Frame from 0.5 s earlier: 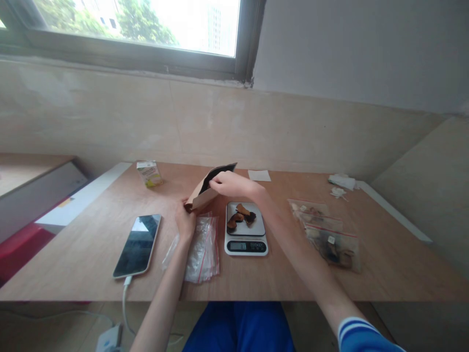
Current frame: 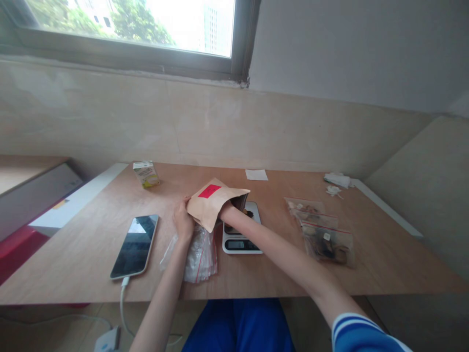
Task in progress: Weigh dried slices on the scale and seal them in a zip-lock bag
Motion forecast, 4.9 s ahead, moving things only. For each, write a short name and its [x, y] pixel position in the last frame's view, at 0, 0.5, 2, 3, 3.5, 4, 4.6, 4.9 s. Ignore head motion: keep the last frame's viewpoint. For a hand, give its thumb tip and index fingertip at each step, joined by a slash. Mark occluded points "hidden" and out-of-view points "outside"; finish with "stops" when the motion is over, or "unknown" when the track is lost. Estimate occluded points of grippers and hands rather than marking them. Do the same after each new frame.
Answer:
brown paper pouch: [214, 202] [209, 199] [200, 176] [199, 176] [200, 176] [200, 177] [201, 176] [212, 185]
broad tan dried slice: hidden hidden [270, 213] [254, 224] [250, 223] stops

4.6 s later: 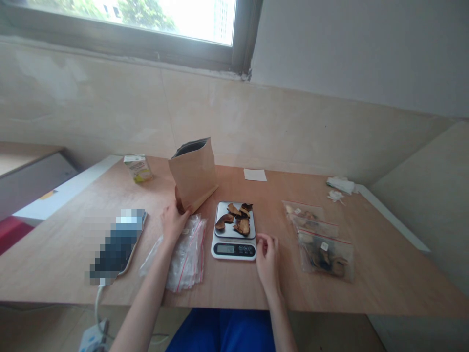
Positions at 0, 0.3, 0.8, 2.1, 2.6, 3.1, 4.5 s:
brown paper pouch: [194, 173] [205, 183] [200, 200] [210, 201] [212, 202] [207, 200] [200, 177]
right hand: [262, 239]/[256, 237] [249, 210]/[242, 197] [219, 188]/[214, 193] [229, 209]/[217, 208] unknown

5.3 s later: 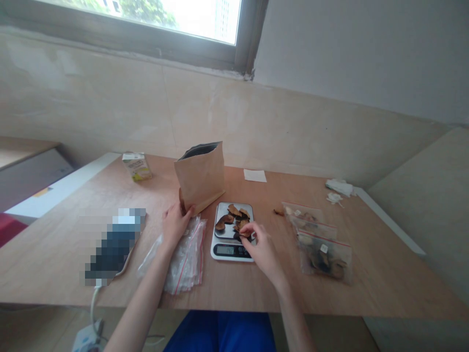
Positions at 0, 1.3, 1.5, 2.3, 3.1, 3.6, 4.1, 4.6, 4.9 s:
dark dried slice: [239, 234] [230, 227] stops
small dried slice: [278, 211] [278, 211] [278, 211] hidden hidden [272, 213] [247, 208] stops
left hand: [193, 205]/[187, 207] [193, 205]/[188, 207] [193, 206]/[188, 207] [176, 208]/[176, 202] [198, 224]/[202, 229] [194, 237]/[195, 238] [193, 236]/[195, 238] [199, 244]/[191, 250] [190, 240]/[187, 248]
right hand: [243, 236]/[241, 233] [235, 224]/[229, 222] [251, 212]/[244, 209] [262, 206]/[258, 206] [269, 214]/[265, 211] [273, 213]/[269, 210] [249, 208]/[247, 205] [260, 206]/[256, 207] [262, 219]/[255, 219]

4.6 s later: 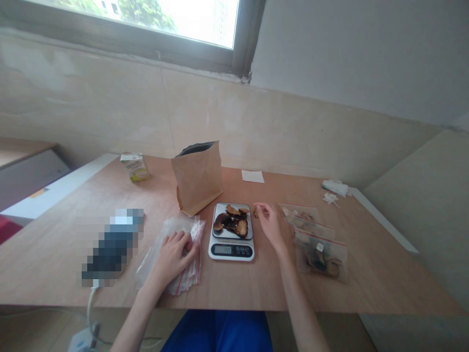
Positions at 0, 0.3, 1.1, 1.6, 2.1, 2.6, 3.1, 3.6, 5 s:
clear zip-lock bag with red seal: [169, 244] [170, 241] [183, 241] [199, 232] [205, 220] [183, 219] [198, 211] [203, 220] [199, 217]
left hand: [196, 244]/[189, 250] [187, 240]/[185, 248] [197, 231]/[192, 246] [197, 218]/[205, 228] [207, 221]/[205, 217] [156, 210]/[153, 213] [184, 208]/[179, 212] [183, 197]/[186, 206] [174, 201]/[175, 209]
right hand: [257, 206]/[253, 207] [258, 219]/[252, 219] [209, 226]/[209, 229] [203, 227]/[204, 222] [212, 218]/[205, 221] [216, 224]/[204, 227] [211, 252]/[203, 249] [244, 234]/[243, 217] [221, 231]/[214, 225]

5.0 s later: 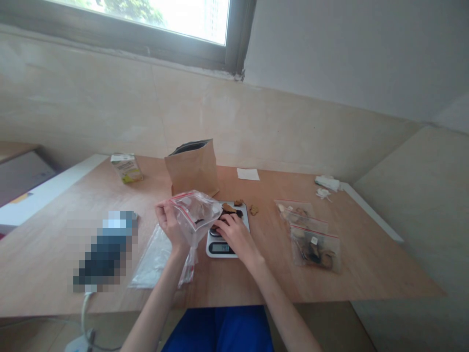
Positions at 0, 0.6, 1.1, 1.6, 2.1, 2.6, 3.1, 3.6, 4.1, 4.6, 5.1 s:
clear zip-lock bag with red seal: [195, 216] [190, 221] [200, 222] [194, 222] [199, 222] [202, 218] [204, 217] [204, 217] [202, 218] [213, 211] [229, 225]
dark dried slice: [222, 224] [228, 210] [208, 215] hidden hidden hidden hidden hidden hidden hidden hidden
oblong tan dried slice: [229, 207] [229, 207] [229, 207] [229, 207] [231, 214] [238, 202] hidden hidden hidden hidden hidden
left hand: [169, 201]/[170, 210] [165, 213]/[170, 217] [177, 214]/[181, 220] [171, 211]/[172, 219] [175, 210]/[175, 218] [181, 207]/[182, 213] [185, 204]/[185, 211] [182, 204]/[182, 211] [180, 205]/[181, 212] [199, 224]/[203, 209] [202, 211]/[211, 211]
right hand: [218, 229]/[211, 224] [233, 211]/[231, 211] [210, 219]/[206, 220] [234, 210]/[230, 205] [228, 218]/[224, 206] [236, 201]/[232, 196] [226, 199]/[218, 195] [233, 204]/[229, 203] [224, 201]/[220, 191] [223, 219]/[224, 217] [255, 219]/[249, 218]

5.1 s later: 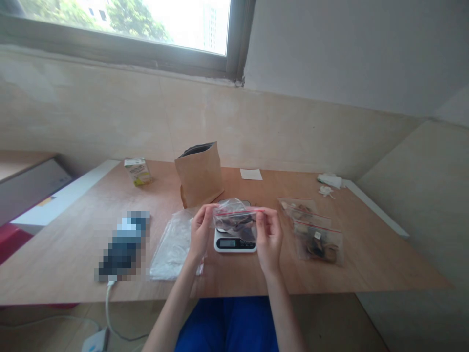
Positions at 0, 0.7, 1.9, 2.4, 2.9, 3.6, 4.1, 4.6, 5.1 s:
clear zip-lock bag with red seal: [235, 220] [247, 224] [242, 225] [241, 220] [245, 222] [240, 223] stops
left hand: [210, 208]/[218, 208] [223, 222]/[223, 225] [227, 211]/[224, 215] [211, 207]/[207, 210] [215, 207]/[219, 210] [212, 204]/[214, 208] [210, 205]/[212, 206] [212, 204]/[215, 209] [220, 209]/[220, 214]
right hand: [259, 213]/[253, 213] [275, 209]/[270, 207] [260, 211]/[252, 204] [269, 205]/[258, 206] [284, 203]/[269, 210] [276, 208]/[264, 212] [279, 209]/[267, 213] [273, 209]/[264, 212] [266, 209]/[264, 212]

